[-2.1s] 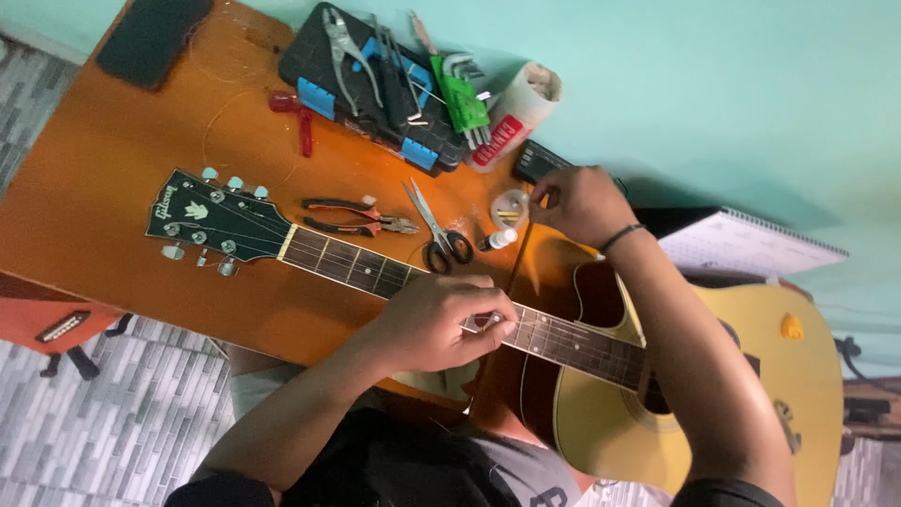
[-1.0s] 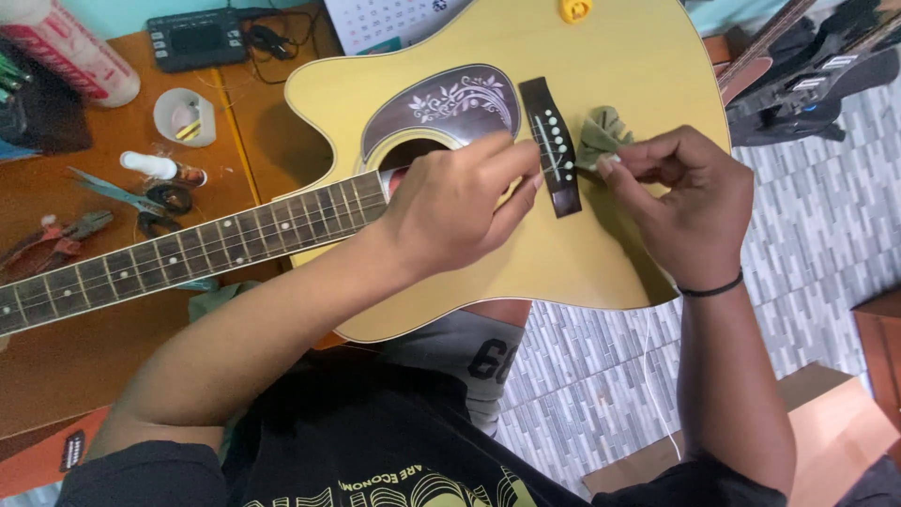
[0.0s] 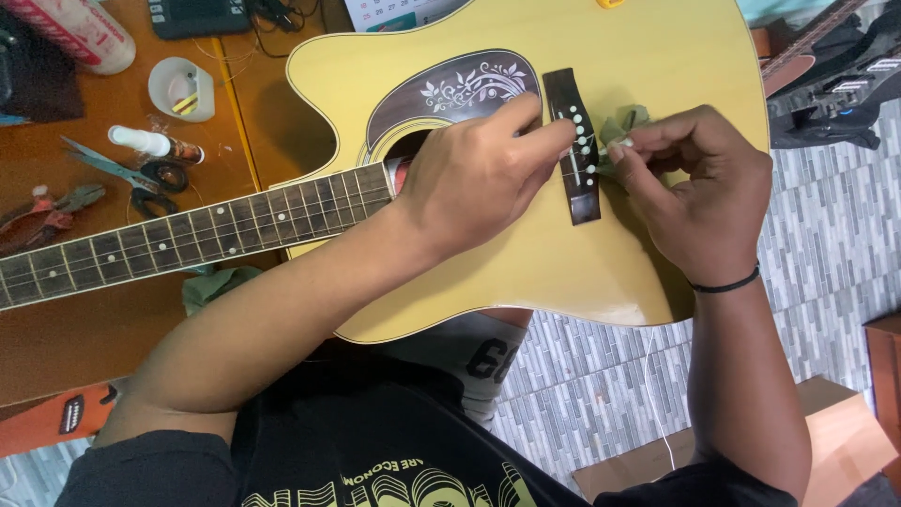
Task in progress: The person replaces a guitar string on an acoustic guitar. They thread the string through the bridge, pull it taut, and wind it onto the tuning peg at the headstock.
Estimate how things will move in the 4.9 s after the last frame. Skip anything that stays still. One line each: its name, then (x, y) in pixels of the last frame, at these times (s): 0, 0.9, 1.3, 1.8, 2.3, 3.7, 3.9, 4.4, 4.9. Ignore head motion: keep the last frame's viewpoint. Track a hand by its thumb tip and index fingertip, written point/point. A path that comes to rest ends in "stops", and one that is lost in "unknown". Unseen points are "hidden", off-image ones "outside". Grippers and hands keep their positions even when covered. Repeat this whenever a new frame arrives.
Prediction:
white bridge pin: (622, 144) (586, 148) (594, 153) (586, 153) (585, 155) (601, 143) (607, 153) (576, 154) (593, 153)
left hand: (553, 146)/(540, 152) (558, 154)/(550, 154) (558, 158)/(548, 156) (556, 159)/(539, 159) (557, 161)/(542, 157) (530, 165)/(518, 167) stops
right hand: (619, 143)/(639, 140) (605, 142)/(602, 148) (607, 148)/(603, 151) (607, 148)/(600, 152) (605, 148)/(601, 148) (616, 141)/(624, 131) (611, 153)/(597, 128) (608, 173)/(575, 155) (597, 163)/(620, 136)

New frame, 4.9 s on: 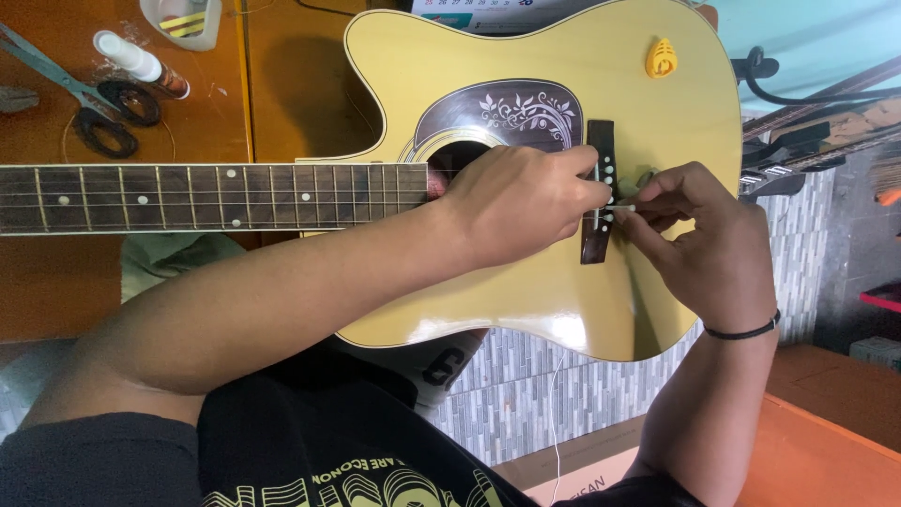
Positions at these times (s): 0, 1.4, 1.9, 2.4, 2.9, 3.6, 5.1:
thin metal guitar string: (601, 207) (599, 206) (600, 201) (604, 201) (606, 194) (617, 187) (430, 141)
small crumpled olive cloth: (642, 184) (642, 184) (636, 206) (623, 209) (626, 203) (658, 200) (733, 122)
left hand: (561, 205)/(555, 205) (571, 200)/(563, 204) (563, 196)/(564, 203) (559, 196)/(573, 201) (575, 203)/(574, 201) (577, 210)/(567, 205) outside
right hand: (622, 218)/(651, 201) (615, 208)/(620, 208) (640, 206)/(644, 195) (620, 208)/(642, 210) (626, 205)/(638, 200) (654, 207)/(671, 190) (758, 112)/(716, 119)

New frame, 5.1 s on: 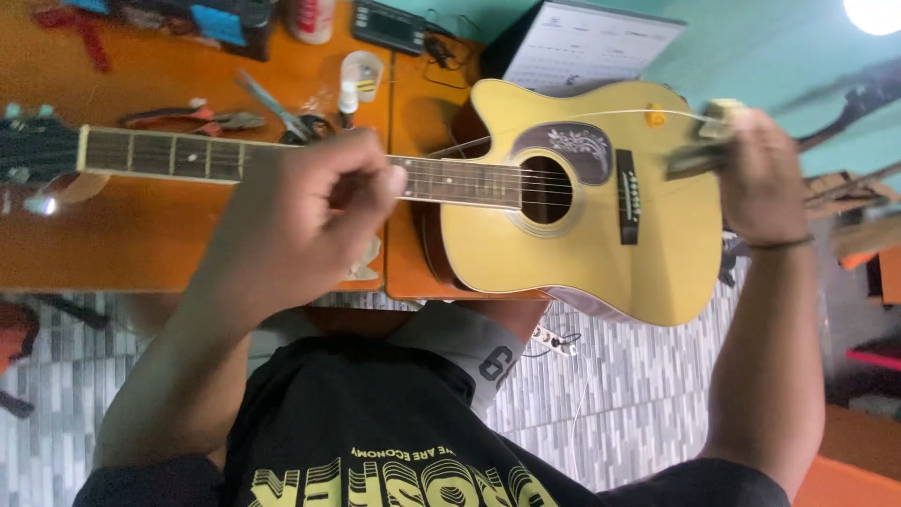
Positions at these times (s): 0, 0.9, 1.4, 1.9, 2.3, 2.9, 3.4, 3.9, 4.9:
thin metal guitar string: (563, 118) (309, 122) (164, 156) outside outside outside outside outside outside
small crumpled olive cloth: (711, 137) (623, 146) hidden hidden hidden hidden hidden hidden hidden
left hand: (395, 180)/(376, 220) (133, 146)/(142, 193) (61, 193)/(82, 202) outside outside outside outside outside outside
right hand: (725, 125)/(700, 136) (636, 94)/(621, 75) (274, 91)/(259, 121) (33, 142)/(67, 158) (4, 124)/(34, 131) (29, 138)/(32, 130) (45, 137)/(37, 128) (40, 132)/(26, 129) (41, 132)/(36, 127)

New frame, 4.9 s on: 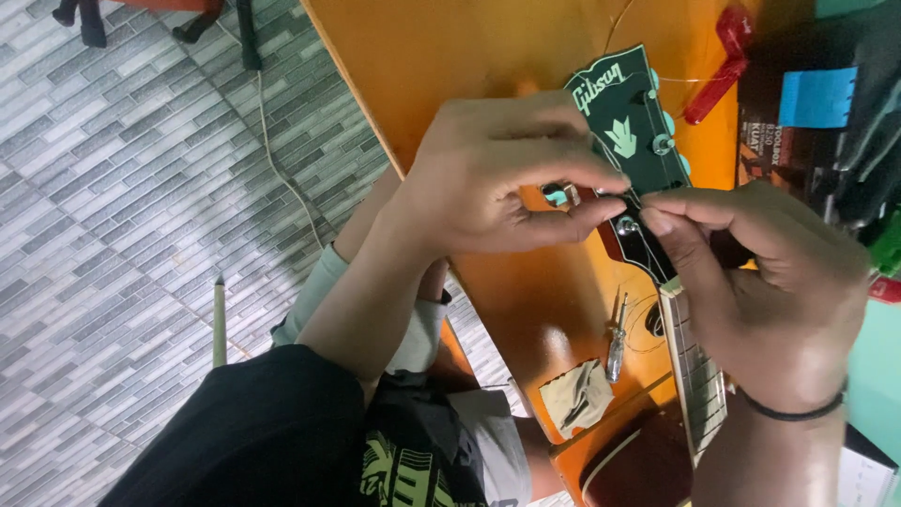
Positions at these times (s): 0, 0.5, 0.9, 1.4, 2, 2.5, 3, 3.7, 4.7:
thin metal guitar string: (635, 199) (622, 187) (633, 211) (631, 199) (625, 195) (625, 192) (622, 187) (624, 177) (625, 168)
left hand: (623, 208)/(618, 185) (593, 166)/(582, 188) (621, 212)/(614, 173) (607, 192)/(610, 190) (598, 167)/(597, 189) (598, 167)/(595, 185) (598, 163)/(577, 183) (602, 162)/(588, 173) (606, 169)/(580, 172)
right hand: (661, 206)/(665, 197) (650, 202)/(643, 200) (655, 223)/(649, 204) (648, 209)/(656, 182) (629, 225)/(641, 195) (645, 213)/(639, 193) (667, 183)/(646, 181) (664, 195)/(650, 193) (670, 174)/(659, 170)

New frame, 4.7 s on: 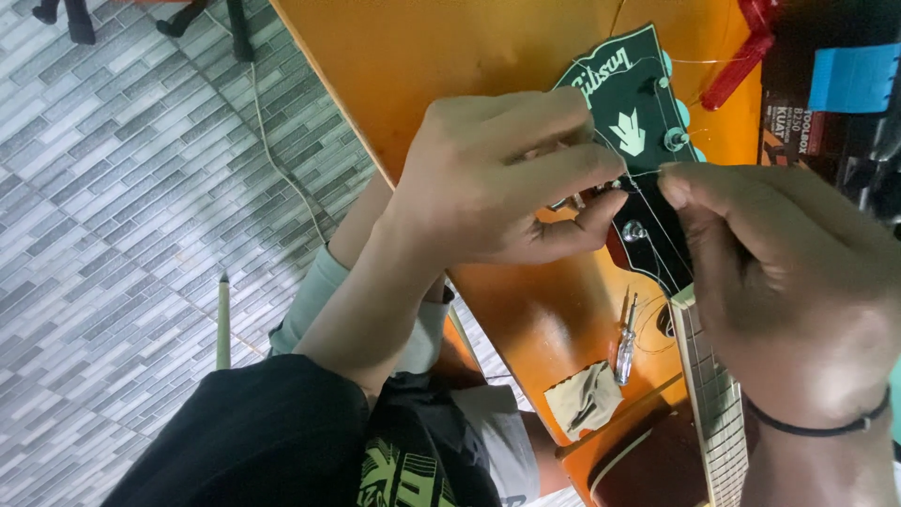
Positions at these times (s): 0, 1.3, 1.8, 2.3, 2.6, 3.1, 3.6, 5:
left hand: (622, 177)/(593, 181) (632, 209)/(593, 178) (630, 212)/(593, 182) (633, 208)/(594, 181) (630, 212)/(592, 179) (634, 203)/(596, 177) (628, 188)/(616, 184) (652, 214)/(613, 188)
right hand: (694, 177)/(682, 173) (686, 194)/(673, 175) (686, 200)/(673, 176) (680, 197)/(670, 176) (684, 203)/(669, 181) (683, 214)/(666, 187) (674, 211)/(658, 184) (681, 178)/(669, 182)

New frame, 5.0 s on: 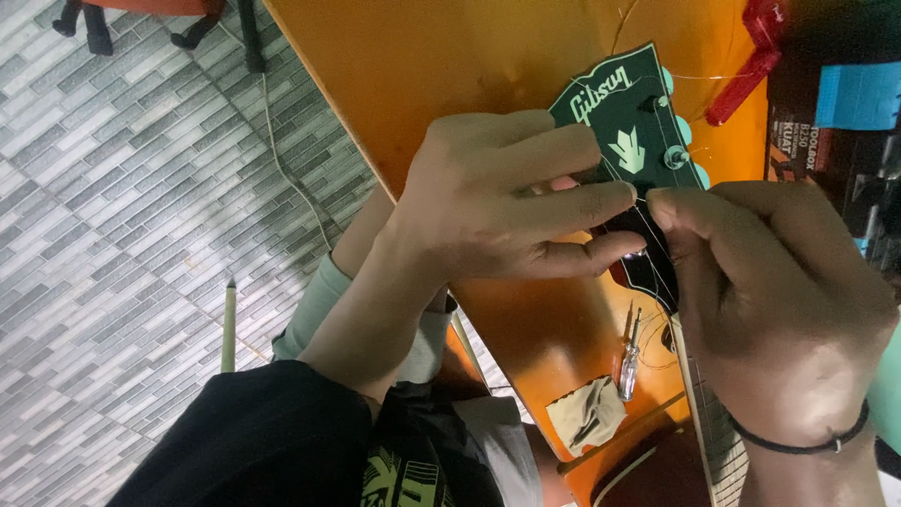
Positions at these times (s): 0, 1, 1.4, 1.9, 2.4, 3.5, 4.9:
thin metal guitar string: (642, 199) (658, 211) (654, 220) (643, 203) (632, 198) (632, 197) (621, 200)
left hand: (647, 235)/(608, 208) (629, 191)/(622, 202) (639, 216)/(627, 203) (583, 239)/(614, 200) (563, 207)/(584, 195) (567, 195)/(595, 200) (595, 198)/(576, 208)
right hand: (679, 197)/(667, 201) (693, 213)/(693, 213) (674, 227)/(685, 217) (678, 213)/(679, 197) (678, 213)/(668, 191) (688, 202)/(667, 194) (657, 210)/(644, 203)

